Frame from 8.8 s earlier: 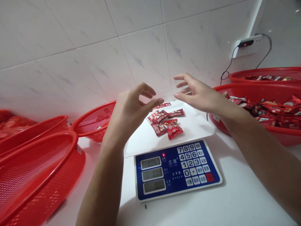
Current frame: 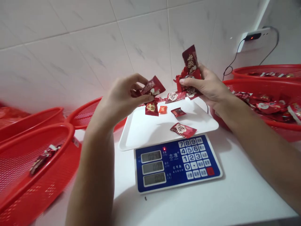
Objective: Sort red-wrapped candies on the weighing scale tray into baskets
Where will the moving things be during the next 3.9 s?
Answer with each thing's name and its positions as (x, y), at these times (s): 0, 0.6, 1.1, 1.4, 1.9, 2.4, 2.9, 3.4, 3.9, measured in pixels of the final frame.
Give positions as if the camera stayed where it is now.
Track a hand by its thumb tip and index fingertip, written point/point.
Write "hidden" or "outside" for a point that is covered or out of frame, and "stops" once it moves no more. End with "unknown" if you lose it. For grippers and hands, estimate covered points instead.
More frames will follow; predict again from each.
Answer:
bunch of red candy packets: (190, 77) (191, 74) (195, 70) (194, 71) (195, 69) (194, 71) (245, 38) (238, 39) (226, 49)
dark red candy packet: (153, 87) (159, 104) hidden hidden hidden hidden hidden hidden hidden
red and white candy packet: (183, 130) (183, 130) (184, 130) (179, 126) (174, 121) (174, 121) (174, 121) (182, 120) (181, 120)
left hand: (153, 98)/(152, 91) (160, 110)/(160, 102) (187, 126)/(195, 119) (184, 130)/(188, 128) (184, 112)/(182, 116) (179, 109)/(178, 111) (179, 130)/(171, 102) (194, 123)/(188, 113) (187, 122)/(179, 120)
right hand: (179, 82)/(185, 71) (179, 80)/(186, 69) (182, 77)/(190, 67) (181, 77)/(190, 68) (182, 77)/(191, 67) (181, 77)/(189, 68) (222, 45)/(236, 32) (216, 52)/(229, 37) (206, 59)/(214, 46)

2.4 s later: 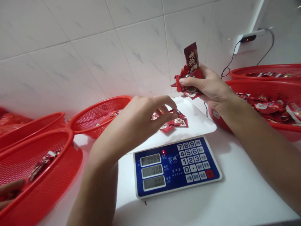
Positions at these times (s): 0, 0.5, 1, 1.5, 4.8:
bunch of red candy packets: (190, 75) (240, 42) (233, 42) (221, 52) (169, 123)
red and white candy packet: (172, 124) (172, 124) (181, 122) (180, 122) hidden
left hand: (175, 113)/(174, 115) (177, 133)/(170, 104) (192, 125)/(186, 115) (185, 124)/(178, 123) (118, 145)/(118, 143)
right hand: (177, 81)/(185, 73) (215, 51)/(228, 38) (210, 57)/(221, 43) (200, 64)/(207, 51) (175, 102)/(175, 103)

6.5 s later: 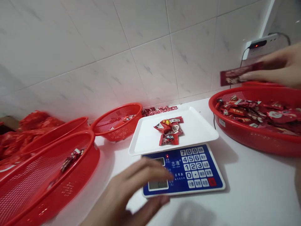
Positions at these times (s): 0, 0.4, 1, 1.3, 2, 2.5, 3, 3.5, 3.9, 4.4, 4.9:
bunch of red candy packets: (169, 130) (169, 130) (172, 127) (167, 127) (157, 119) (160, 118) (163, 116) (167, 114) (161, 112) (163, 107) (162, 107)
left hand: (164, 196)/(173, 182) (182, 147)/(177, 115) (176, 137)/(177, 127) (170, 136)/(173, 125) (169, 122)/(170, 116) (172, 122)/(170, 109) (168, 121)/(168, 120) (167, 116)/(164, 114) (162, 117)/(160, 120) (161, 111)/(158, 116) (156, 107)/(150, 114)

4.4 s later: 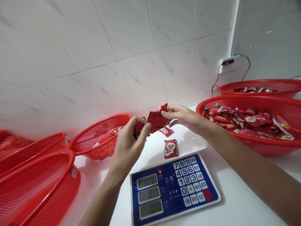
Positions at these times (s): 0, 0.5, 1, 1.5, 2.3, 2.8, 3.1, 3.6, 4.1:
bunch of red candy packets: (153, 121) (151, 122) (156, 130) (150, 129) (142, 115) (148, 115) (129, 110) (159, 131) (155, 125)
red packet with white label: (171, 148) (171, 148) (171, 148) (171, 151) (163, 118) hidden hidden hidden hidden
left hand: (152, 124)/(148, 130) (146, 120)/(140, 129) (161, 132)/(158, 134) (154, 128)/(148, 132) (150, 117)/(141, 108) (152, 117)/(146, 109) (144, 116)/(134, 108) (164, 131)/(156, 111) (159, 123)/(152, 126)
right hand: (156, 115)/(159, 116) (155, 116)/(155, 115) (157, 133)/(158, 130) (167, 150)/(168, 140) (158, 113)/(153, 115) (166, 136)/(163, 137) (164, 138)/(163, 134) (161, 125)/(161, 123) (161, 112)/(162, 113)

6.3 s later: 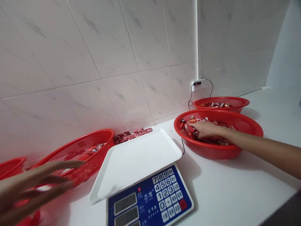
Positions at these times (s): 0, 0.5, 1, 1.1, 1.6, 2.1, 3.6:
handful of mixed red candies: (192, 130) (197, 123) (201, 115) (199, 118) (179, 124) (151, 131) (155, 122)
small orange-red candy: hidden hidden hidden hidden hidden (133, 143) (140, 159)
right hand: (199, 136)/(190, 132) (194, 124)/(195, 121) (195, 115)/(197, 111) (194, 117)/(197, 111) unknown

